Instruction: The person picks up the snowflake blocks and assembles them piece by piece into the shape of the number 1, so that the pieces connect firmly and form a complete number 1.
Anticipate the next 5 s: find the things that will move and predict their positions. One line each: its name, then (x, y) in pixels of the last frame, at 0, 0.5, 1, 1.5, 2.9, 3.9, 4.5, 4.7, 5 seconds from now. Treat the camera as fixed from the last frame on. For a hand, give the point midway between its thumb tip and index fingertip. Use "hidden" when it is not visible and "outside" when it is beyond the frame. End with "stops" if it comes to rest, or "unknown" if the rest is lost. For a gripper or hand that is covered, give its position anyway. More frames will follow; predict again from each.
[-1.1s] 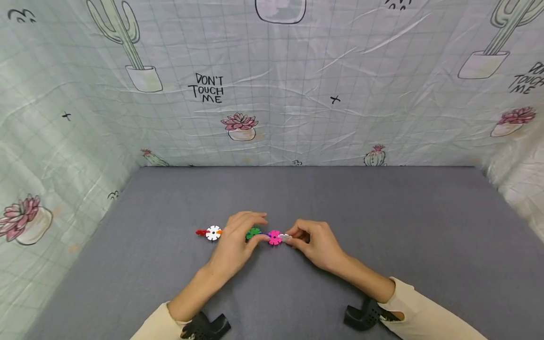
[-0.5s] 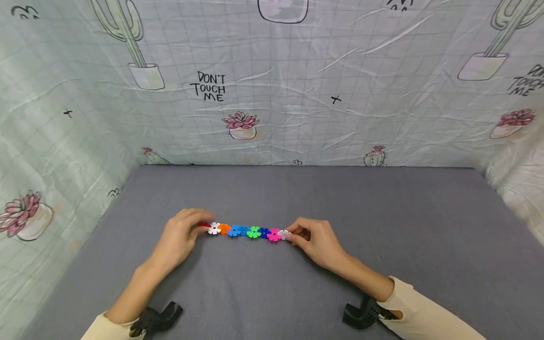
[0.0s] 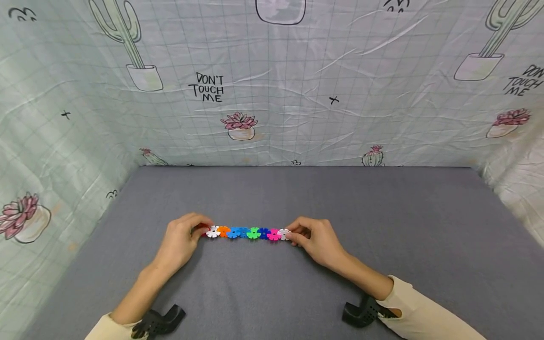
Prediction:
multicolored chain of snowflake blocks: (244, 232) (248, 230) (261, 216) (276, 209) (297, 220) (297, 225) stops
left hand: (207, 228) (208, 229) (222, 226) (241, 228) (283, 256) (291, 261) (294, 263) stops
right hand: (284, 235) (288, 227) (302, 197) (314, 179) (302, 176) (295, 187) (294, 191) stops

